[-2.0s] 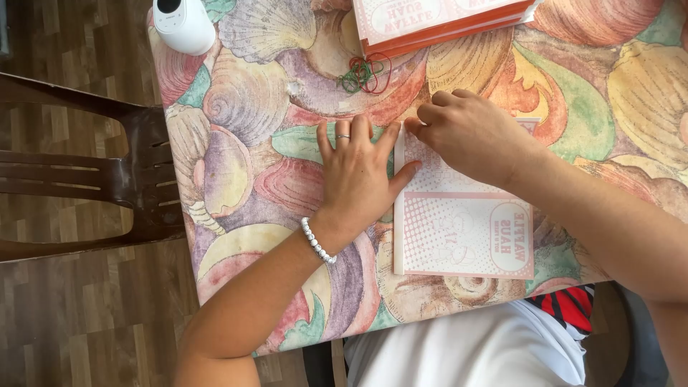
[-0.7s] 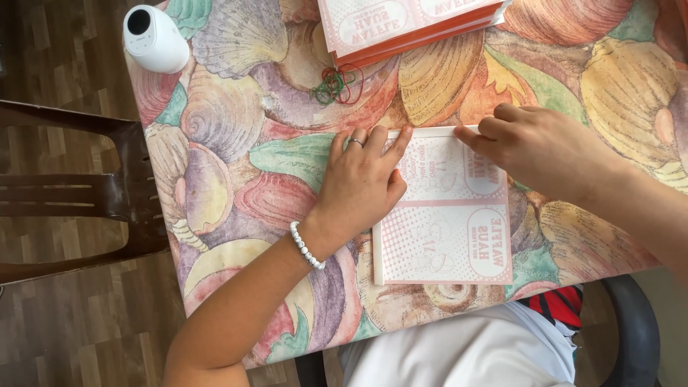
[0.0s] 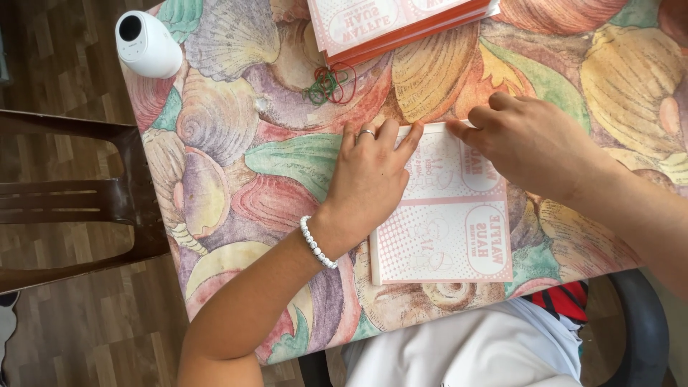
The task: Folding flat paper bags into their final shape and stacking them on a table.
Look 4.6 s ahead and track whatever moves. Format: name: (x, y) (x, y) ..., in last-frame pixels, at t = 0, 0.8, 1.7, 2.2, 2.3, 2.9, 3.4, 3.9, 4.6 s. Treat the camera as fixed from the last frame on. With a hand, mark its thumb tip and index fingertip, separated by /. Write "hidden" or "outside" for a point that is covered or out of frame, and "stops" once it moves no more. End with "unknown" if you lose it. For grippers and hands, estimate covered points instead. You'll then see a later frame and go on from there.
orange and white Waffle Haus paper bag: (441, 202) (442, 201) (451, 144) (480, 135) (489, 143) (411, 147) (438, 142) (440, 143) (408, 174)
left hand: (401, 164)/(419, 124) (399, 157)/(428, 124) (394, 118)/(366, 80) (396, 126)/(403, 121) (391, 125)/(401, 113) (359, 102)/(357, 71) (390, 153)/(382, 109) (390, 137)/(386, 116) (374, 171)/(378, 175)
right hand: (497, 136)/(451, 122) (532, 110)/(527, 130) (486, 135)/(479, 105) (519, 107)/(525, 89) (535, 109)/(524, 98) (526, 197)/(499, 43) (440, 125)/(450, 66) (444, 133)/(456, 82) (440, 175)/(450, 162)

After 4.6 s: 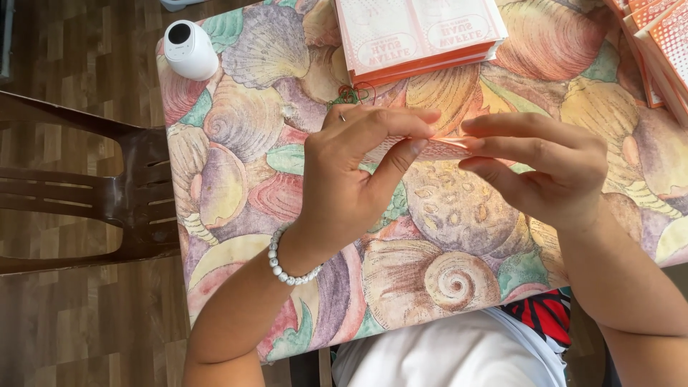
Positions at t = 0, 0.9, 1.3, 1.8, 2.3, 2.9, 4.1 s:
orange and white Waffle Haus paper bag: (443, 148) (428, 164) (441, 156) (448, 173) (459, 178) (456, 136) (465, 148)
left hand: (424, 136)/(427, 138) (408, 127)/(403, 119) (410, 134)/(414, 121) (414, 137)/(412, 125) (415, 141)/(417, 135) (387, 137)/(384, 128) (425, 179)/(433, 137)
right hand: (462, 160)/(474, 146) (486, 168)/(501, 99) (488, 131)/(496, 116) (499, 132)/(513, 118) (498, 124)/(512, 106) (409, 156)/(417, 159) (492, 184)/(469, 181)

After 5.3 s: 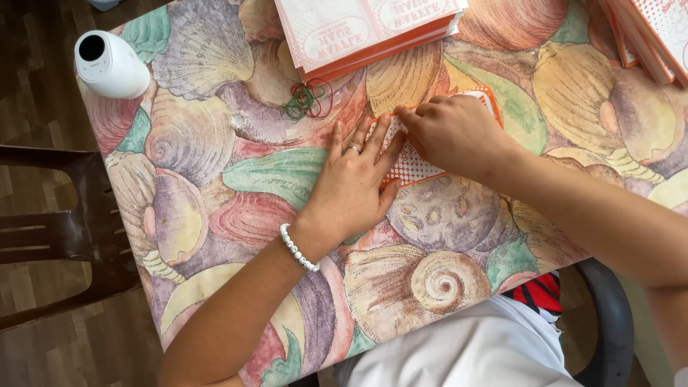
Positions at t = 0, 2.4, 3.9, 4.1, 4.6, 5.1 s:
orange and white Waffle Haus paper bag: (435, 145) (437, 140) outside stops
orange and white Waffle Haus paper bag sheets: (368, 19) (368, 19) outside outside stops
left hand: (399, 182)/(402, 136) (417, 140)/(430, 104) (338, 46)/(301, 11) (339, 73)/(312, 44) (327, 49)/(325, 47) (317, 43)/(265, 22)

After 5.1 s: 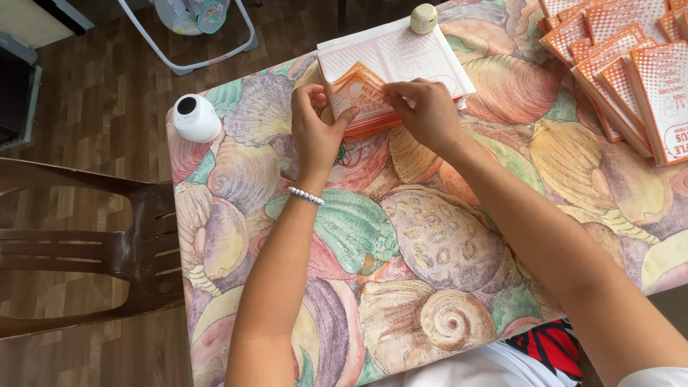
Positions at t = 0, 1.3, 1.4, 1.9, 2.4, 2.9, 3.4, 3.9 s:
orange and white Waffle Haus paper bag sheets: (392, 73) (407, 81) (420, 83) (430, 107) (434, 110) (435, 111) (430, 113) (437, 142)
left hand: (357, 107)/(321, 92) (344, 102)/(340, 88) (357, 104)/(359, 103) (362, 114)/(363, 119) (364, 119)/(368, 127) (365, 123)/(372, 126) (367, 125)/(372, 127) (381, 143)/(386, 156)
right hand: (392, 97)/(382, 84) (450, 79)/(456, 63) (466, 92)/(473, 74) (487, 111)/(503, 77) (480, 113)/(491, 96) (475, 115)/(491, 101) (453, 88)/(489, 22) (436, 86)/(444, 92)

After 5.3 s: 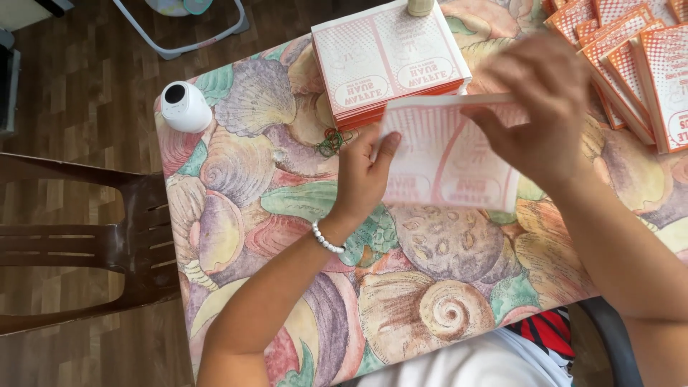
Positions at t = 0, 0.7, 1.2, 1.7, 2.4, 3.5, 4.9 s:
orange and white Waffle Haus paper bag sheets: (449, 151) (443, 109) (444, 106) (441, 113) (457, 224) (442, 215) (441, 215)
left hand: (397, 135)/(400, 134) (368, 119)/(372, 128) (369, 120)/(376, 124) (369, 123)/(374, 114) (365, 186)/(365, 172) (371, 173)/(373, 172) (369, 175)/(371, 175)
right hand: (468, 102)/(488, 84) (488, 113)/(496, 96) (490, 112)/(493, 94) (457, 91)/(479, 47) (424, 149)/(426, 153) (408, 163)/(403, 157) (419, 166)/(416, 165)

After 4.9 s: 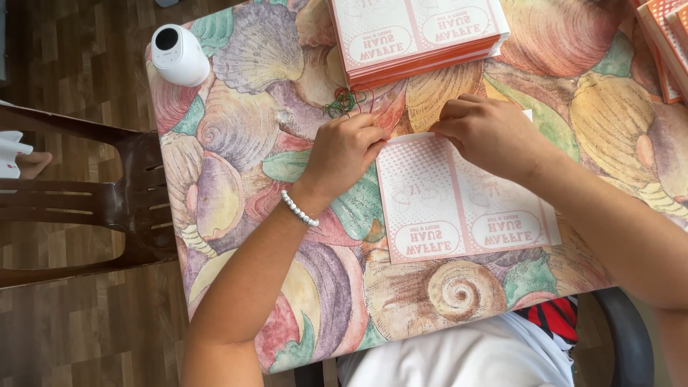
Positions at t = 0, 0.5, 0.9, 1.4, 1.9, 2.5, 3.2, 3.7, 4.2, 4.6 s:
orange and white Waffle Haus paper bag sheets: (460, 191) (459, 195) (459, 196) (459, 198) (456, 190) (447, 155) (440, 108) (440, 107) (439, 109) (434, 109)
left hand: (383, 143)/(386, 143) (384, 145)/(388, 141) (392, 146)/(393, 145) (394, 145)/(377, 159) (398, 140)/(398, 131) (381, 105)/(383, 109) (360, 107)/(364, 92) (353, 115)/(357, 131) stops
right hand: (440, 135)/(437, 135) (463, 131)/(432, 134) (456, 145)/(429, 141) (452, 145)/(428, 141) (452, 127)/(440, 125) (546, 114)/(531, 38) (519, 106)/(548, 19) (498, 106)/(511, 57) (496, 103)/(505, 79) (480, 92)/(526, 4)

